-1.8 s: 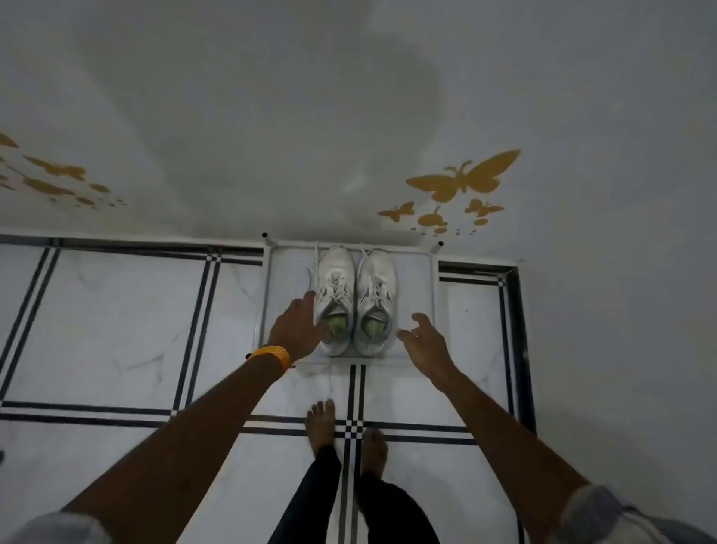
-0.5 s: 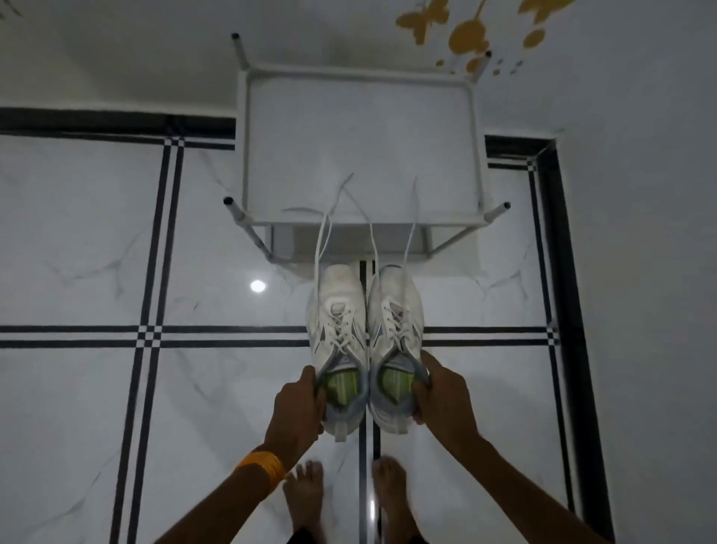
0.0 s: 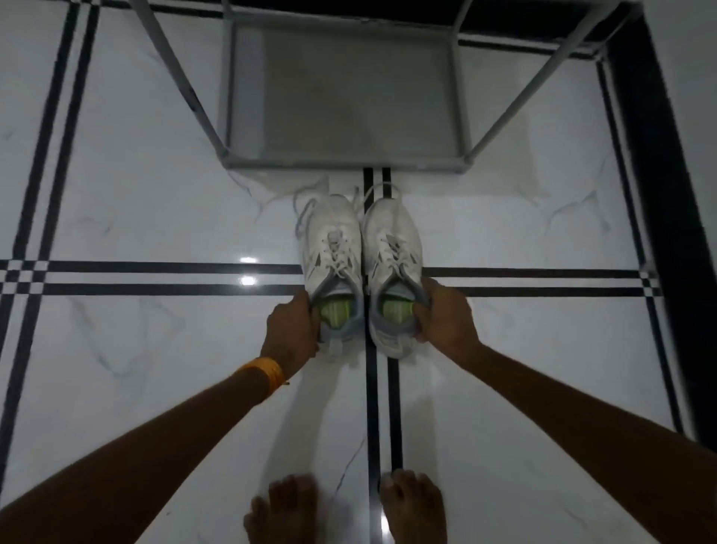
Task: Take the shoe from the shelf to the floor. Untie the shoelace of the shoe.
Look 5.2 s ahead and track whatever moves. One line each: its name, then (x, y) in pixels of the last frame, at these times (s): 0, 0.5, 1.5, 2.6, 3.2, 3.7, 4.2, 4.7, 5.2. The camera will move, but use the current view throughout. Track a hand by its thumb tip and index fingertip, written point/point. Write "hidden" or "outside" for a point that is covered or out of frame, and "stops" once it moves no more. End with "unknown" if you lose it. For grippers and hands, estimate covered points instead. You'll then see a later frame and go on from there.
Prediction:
white sneaker with green insole: (334, 275) (337, 287) (341, 293) (343, 318) (342, 321) (344, 292) (341, 296) (343, 291) (344, 291)
white sneaker with green insole: (393, 277) (400, 291) stops
left hand: (314, 308)/(311, 307) (311, 277)/(318, 285) (308, 262)/(318, 268) (374, 251)/(365, 246) (360, 226)/(366, 252) (243, 261)/(252, 251) (234, 260)/(243, 251) (319, 272)/(324, 256) (316, 289)/(320, 280)
right hand: (414, 298)/(414, 292) (357, 261)/(360, 277) (372, 267)/(367, 272) (378, 216)/(368, 233) (360, 234)/(367, 233) (441, 259)/(445, 269) (454, 231)/(473, 255) (391, 270)/(390, 250) (381, 280)/(377, 285)

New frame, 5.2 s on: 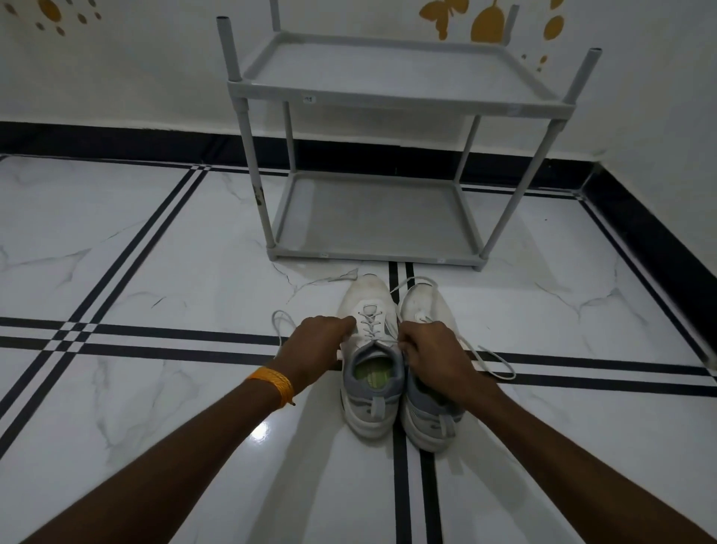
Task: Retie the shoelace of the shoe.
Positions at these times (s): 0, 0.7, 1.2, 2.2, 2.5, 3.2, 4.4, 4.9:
left hand: (341, 350)/(345, 338) (365, 288)/(370, 304) (373, 298)/(380, 292) (385, 309)/(371, 312) (381, 315)/(376, 308) (375, 306)/(376, 326) (322, 315)/(317, 304) (366, 340)/(360, 329)
right hand: (408, 341)/(404, 347) (388, 291)/(379, 293) (381, 309)/(376, 296) (382, 313)/(375, 310) (380, 322)/(376, 309) (373, 325)/(373, 309) (425, 343)/(434, 341) (393, 344)/(389, 341)

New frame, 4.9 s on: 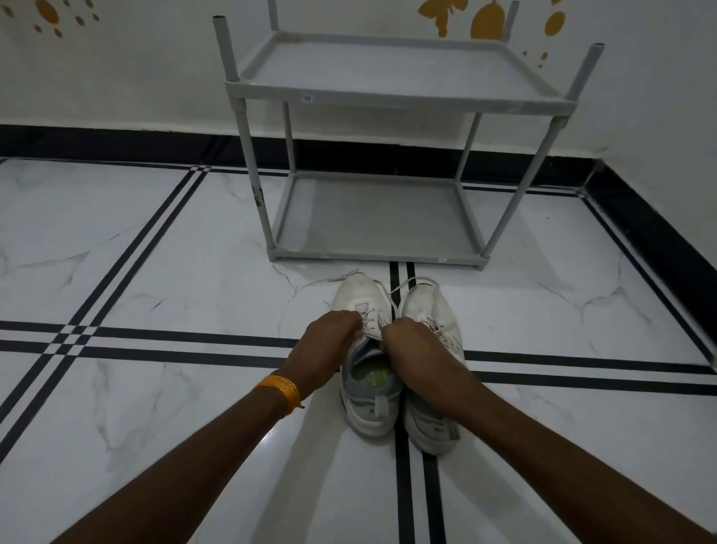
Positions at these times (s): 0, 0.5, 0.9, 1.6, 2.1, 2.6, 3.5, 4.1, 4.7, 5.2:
white sneaker with green insole: (367, 354) (368, 355) (366, 357) (334, 350) stops
white sneaker with green insole: (431, 366) (431, 366) (431, 366) (434, 364) (433, 364) (426, 364) (430, 370) (429, 371) (432, 370) (417, 360)
left hand: (368, 341)/(362, 330) (358, 319)/(339, 341) (348, 318)/(337, 334) (411, 336)/(404, 339) (432, 336)/(436, 339) (398, 338)/(402, 331) (453, 264)/(452, 291) (458, 307)/(461, 291) (450, 286)/(452, 302) (338, 321)/(346, 298)
right hand: (395, 345)/(391, 342) (395, 345)/(388, 345) (394, 352)/(391, 351) (441, 357)/(456, 345) (459, 338)/(452, 347) (458, 338)/(460, 339) (454, 271)/(436, 293) (451, 286)/(449, 308) (444, 304)/(441, 298) (521, 346)/(524, 349)

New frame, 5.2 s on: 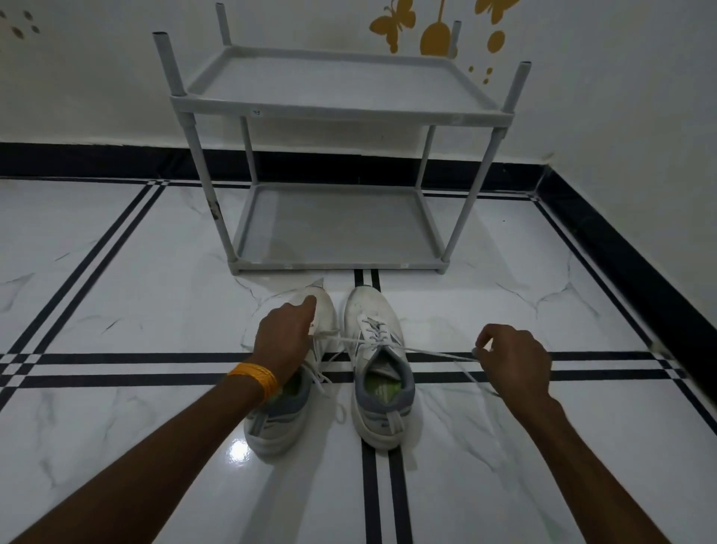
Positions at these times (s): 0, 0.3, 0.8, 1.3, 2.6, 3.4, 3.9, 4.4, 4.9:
left hand: (300, 332)/(308, 308) (363, 343)/(370, 328) (375, 356)/(373, 342) (357, 355)/(355, 355) (392, 342)/(379, 331) (392, 332)/(370, 326) (388, 334)/(378, 335) (385, 327)/(386, 323) (381, 323)/(383, 334)
right hand: (478, 345)/(480, 348) (424, 337)/(425, 328) (411, 347)/(402, 352) (409, 359)/(419, 374) (381, 341)/(374, 329) (388, 343)/(378, 319) (389, 339)/(381, 326) (391, 335)/(384, 338) (386, 345)/(393, 318)

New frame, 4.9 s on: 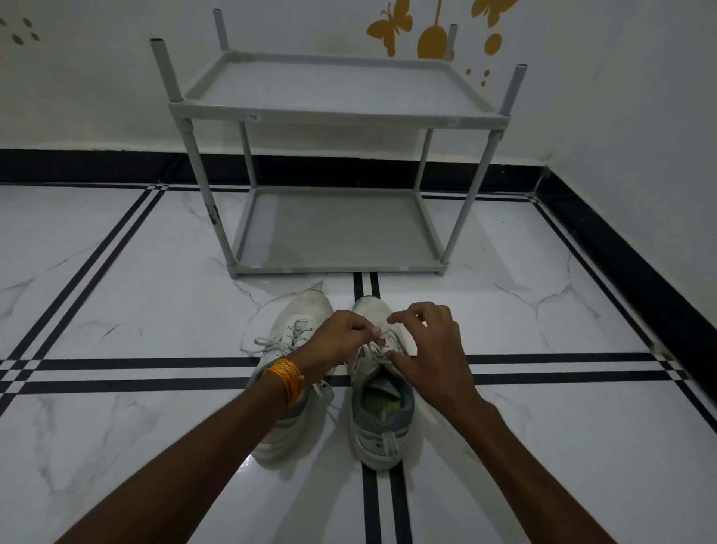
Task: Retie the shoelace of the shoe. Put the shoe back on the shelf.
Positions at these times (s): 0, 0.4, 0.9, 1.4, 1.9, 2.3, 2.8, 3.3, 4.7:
white sneaker with green insole: (288, 370) (288, 370) (288, 370) (288, 370) (288, 370) (288, 370) (288, 370) (289, 372) outside
white sneaker with green insole: (380, 381) (379, 382) (378, 374) (378, 376) (380, 377) (377, 375) (376, 375) (374, 375) outside
left hand: (379, 326)/(382, 337) (377, 325)/(384, 329) (328, 339)/(339, 329) (317, 337)/(327, 327) (378, 360)/(381, 342) (372, 342)/(364, 348) (370, 345)/(360, 354) (296, 347)/(274, 322) outside
right hand: (385, 348)/(391, 321) (388, 329)/(392, 335) (433, 372)/(440, 382) (431, 381)/(439, 392) (390, 344)/(394, 322) (392, 358)/(397, 355) (408, 388)/(410, 382) (378, 381)/(394, 369) outside

